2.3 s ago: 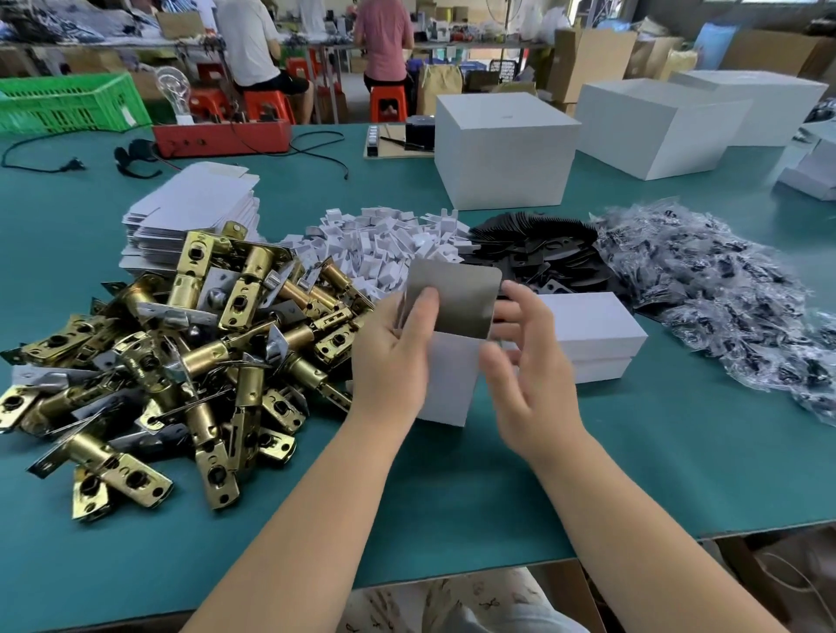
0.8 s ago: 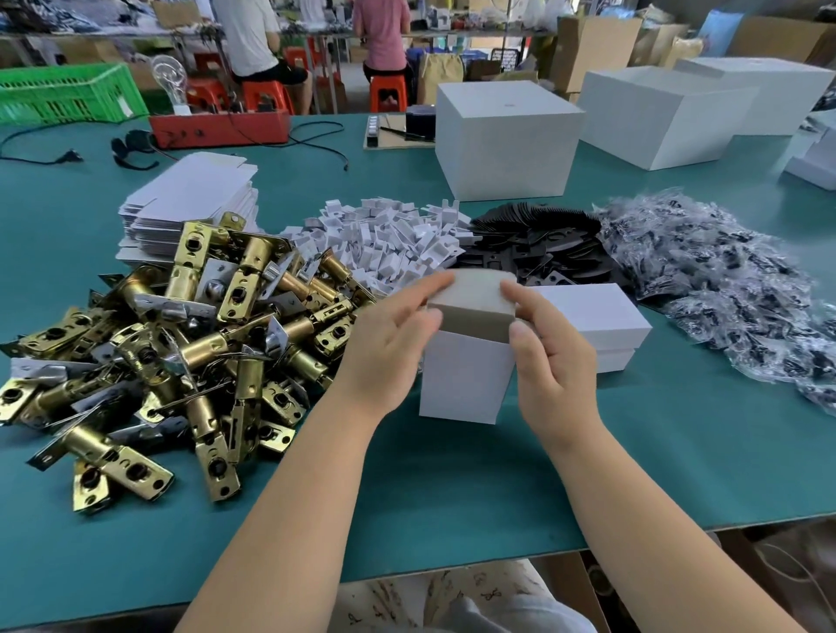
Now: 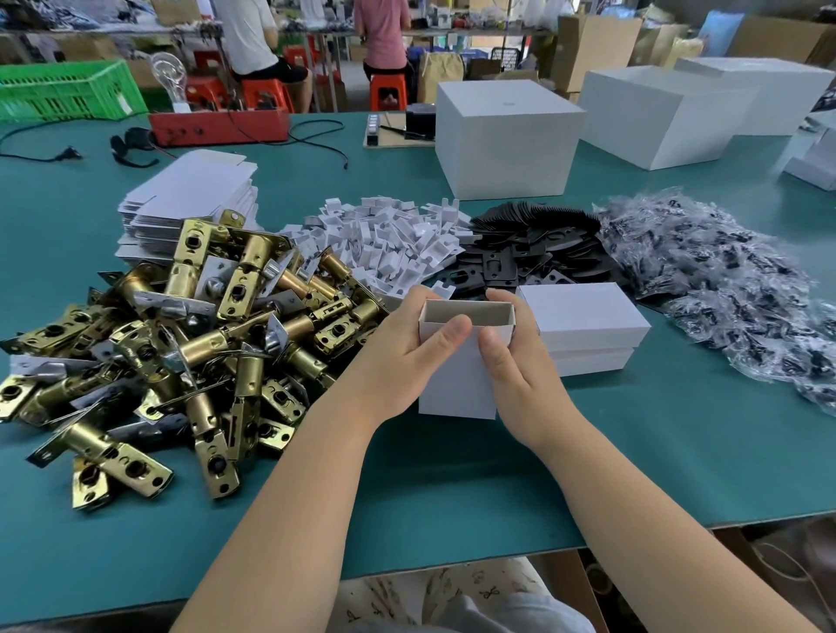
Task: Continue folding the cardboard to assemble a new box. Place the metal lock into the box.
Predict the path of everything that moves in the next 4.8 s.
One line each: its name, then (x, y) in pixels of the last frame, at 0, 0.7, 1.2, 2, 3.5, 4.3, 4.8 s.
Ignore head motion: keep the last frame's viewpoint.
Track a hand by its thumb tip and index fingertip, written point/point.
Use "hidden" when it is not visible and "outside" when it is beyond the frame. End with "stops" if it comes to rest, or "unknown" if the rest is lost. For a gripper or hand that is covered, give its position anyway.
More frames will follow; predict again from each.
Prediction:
brass door latch: hidden hidden hidden (450, 252) (456, 321) hidden hidden
left hand: (470, 311)/(445, 319) (375, 245)/(370, 254) (252, 296)/(220, 304) (408, 245)/(455, 161) (444, 313)/(470, 297) (448, 373)/(461, 286) (458, 367)/(468, 312)
right hand: (481, 328)/(472, 290) (483, 323)/(488, 340) (478, 324)/(490, 341) (480, 329)/(481, 335) (468, 332)/(457, 317) (471, 336)/(465, 328) (468, 283)/(472, 292)

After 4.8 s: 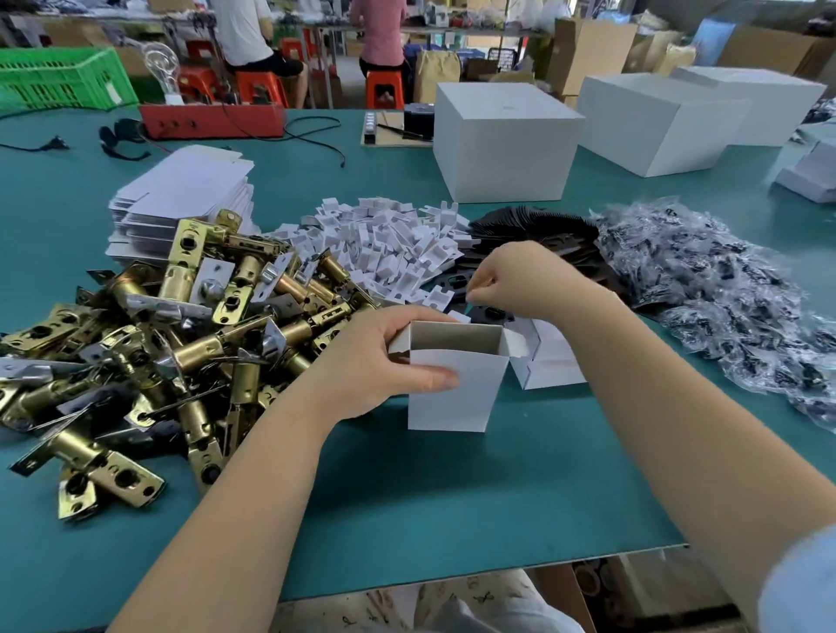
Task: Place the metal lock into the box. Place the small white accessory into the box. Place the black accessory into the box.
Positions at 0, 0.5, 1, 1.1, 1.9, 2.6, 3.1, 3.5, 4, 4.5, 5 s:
black strike plate: hidden hidden hidden hidden hidden hidden (512, 209) (520, 231) (439, 301) (446, 319) (448, 309)
left hand: (460, 377)/(471, 322) (460, 366)/(463, 314) (469, 373)/(470, 307) (472, 382)/(476, 310) (467, 384)/(477, 314) (460, 373)/(471, 310) (462, 371)/(468, 310) (460, 370)/(467, 309) (458, 375)/(466, 327) (458, 380)/(463, 339) (460, 370)/(464, 317)
right hand: (468, 289)/(471, 298) (453, 310)/(465, 311) (501, 301)/(487, 259) (504, 314)/(484, 272) (519, 260)/(508, 261) (495, 275)/(495, 267) (517, 215)/(494, 217) (519, 217)/(512, 230) (450, 287)/(424, 282) (451, 301)/(423, 298) (458, 292)/(433, 294)

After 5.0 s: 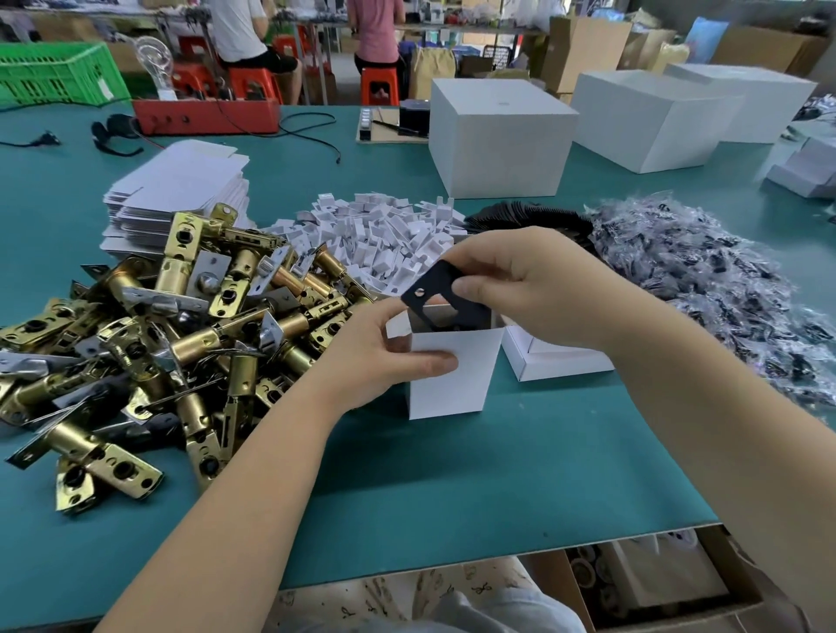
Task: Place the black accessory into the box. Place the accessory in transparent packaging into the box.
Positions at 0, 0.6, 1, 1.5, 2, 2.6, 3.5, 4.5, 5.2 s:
black strike plate: (445, 300) (439, 303) (441, 312) (428, 315) (442, 312) hidden hidden hidden hidden
small clear bag of screws: hidden hidden hidden hidden hidden hidden hidden (495, 260) (473, 276)
left hand: (457, 361)/(461, 309) (457, 337)/(454, 304) (456, 349)/(458, 314) (456, 352)/(456, 313) (455, 354)/(460, 308) (457, 377)/(459, 309) (460, 371)/(465, 305) stops
right hand: (455, 284)/(430, 286) (444, 291)/(412, 299) (443, 298)/(413, 305) (443, 307)/(415, 307) (461, 297)/(456, 311) (540, 240)/(526, 254) (657, 298)/(654, 302) (494, 268)/(500, 221) (473, 275)/(453, 257)

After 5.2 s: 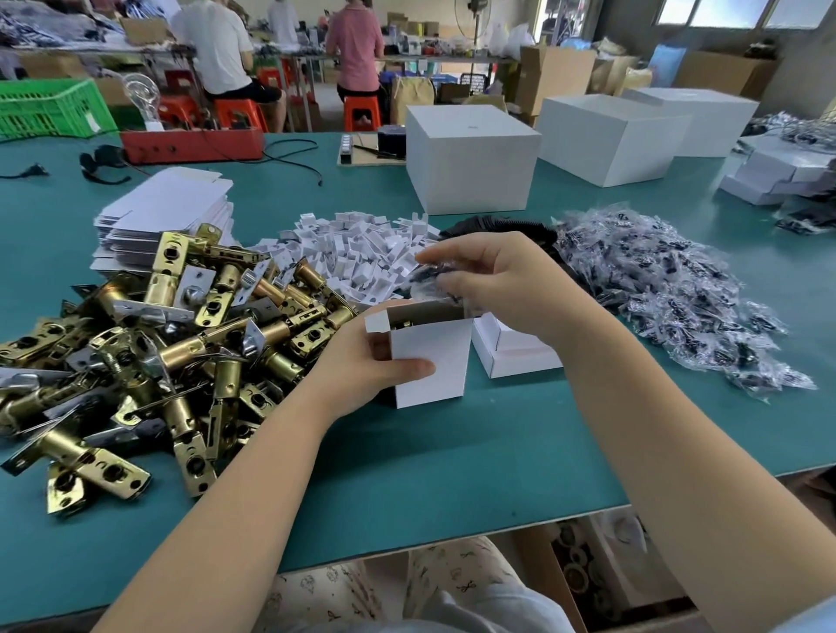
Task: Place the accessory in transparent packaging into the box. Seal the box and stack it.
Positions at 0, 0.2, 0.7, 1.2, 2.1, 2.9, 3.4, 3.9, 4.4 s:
small clear bag of screws: (434, 278) (433, 280) (437, 310) hidden hidden hidden hidden hidden hidden
left hand: (433, 370)/(434, 309) (432, 367)/(433, 306) (433, 366)/(429, 305) (434, 366)/(430, 303) (383, 293)/(409, 286) (414, 300)/(430, 293) (414, 318)/(421, 290) (404, 303)/(420, 286) (403, 301)/(421, 286)
right hand: (435, 278)/(413, 261) (438, 282)/(436, 265) (447, 278)/(416, 289) (423, 306)/(446, 327) (468, 285)/(449, 295) (463, 304)/(454, 298) (446, 331)/(440, 291) (449, 303)/(437, 294) (461, 307)/(442, 295)

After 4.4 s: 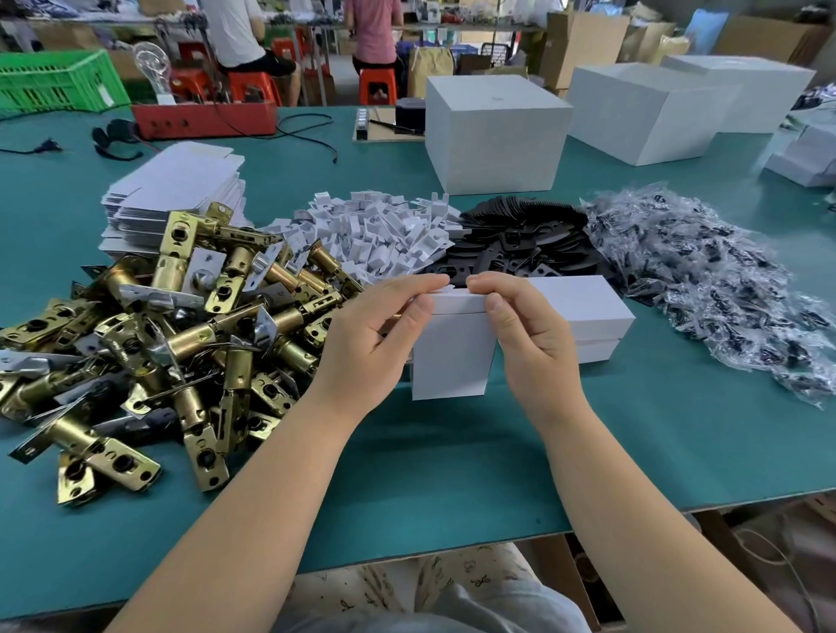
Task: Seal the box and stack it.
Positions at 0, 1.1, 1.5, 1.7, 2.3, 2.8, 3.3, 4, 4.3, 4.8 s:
small white cardboard box: (452, 346) (452, 349) (452, 349) (453, 347) (435, 317) (479, 278) (577, 271) (568, 285) (561, 289) (564, 290)
closed white cardboard box: (581, 308) (581, 308) (581, 308) (581, 308) (581, 308) (581, 308) (581, 308) (591, 331) (575, 340) (574, 340)
closed white cardboard box: (593, 351) (593, 351) (593, 351) (593, 351) (593, 351) (593, 351) (593, 351) (596, 355) (574, 361) (577, 360)
left hand: (426, 291)/(445, 275) (443, 342)/(439, 307) (439, 312)/(453, 290) (441, 315)/(455, 287) (402, 294)/(394, 264) (466, 294)/(441, 225) (569, 299)/(511, 243) (581, 348)/(501, 265) (538, 368)/(500, 277) (547, 347)/(497, 291)
right hand: (488, 298)/(468, 284) (473, 303)/(457, 294) (458, 311)/(467, 296) (451, 314)/(470, 275) (440, 326)/(451, 310) (517, 279)/(537, 265) (632, 268)/(626, 243) (621, 287)/(604, 256) (622, 290)/(603, 257) (621, 276)/(581, 275)

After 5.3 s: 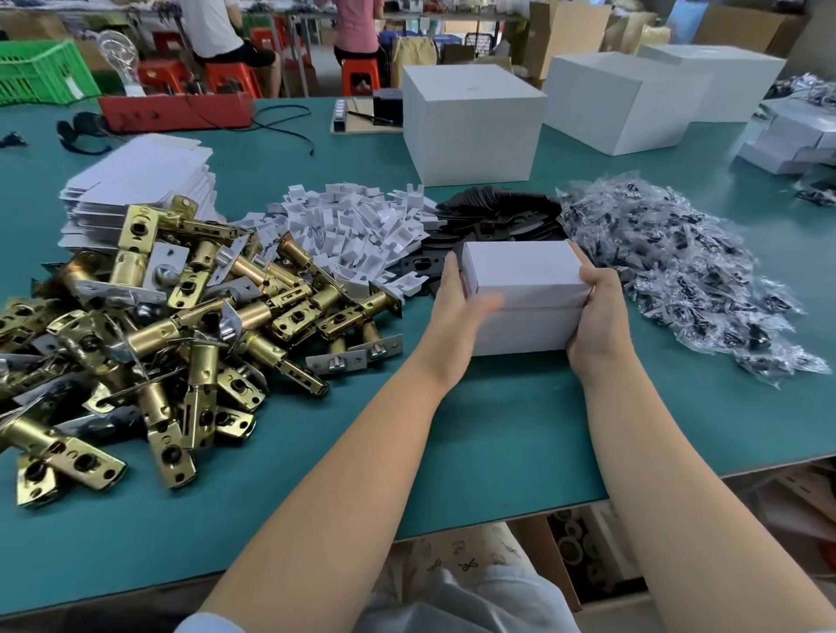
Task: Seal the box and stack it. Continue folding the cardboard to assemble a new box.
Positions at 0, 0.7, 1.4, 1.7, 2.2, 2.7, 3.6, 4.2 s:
flat white cardboard box blank: (138, 171) (138, 171) (138, 171) (138, 171) (138, 171) (138, 171) (175, 142) (377, 258)
closed white cardboard box: (522, 343) (527, 336) (531, 337) (531, 333) (537, 335) (457, 313) stops
left hand: (506, 291)/(472, 254) (480, 277)/(490, 250) (500, 305)/(484, 261) (501, 301)/(453, 265) (511, 333)/(470, 263) (361, 171)/(377, 164) (123, 132)/(132, 139) (354, 284)/(360, 256)
right hand: (580, 269)/(559, 239) (580, 274)/(553, 246) (582, 259)/(551, 263) (581, 258)/(553, 265) (583, 251)/(544, 257) (482, 258)/(465, 248) (377, 292)/(366, 278) (419, 277)/(401, 268)

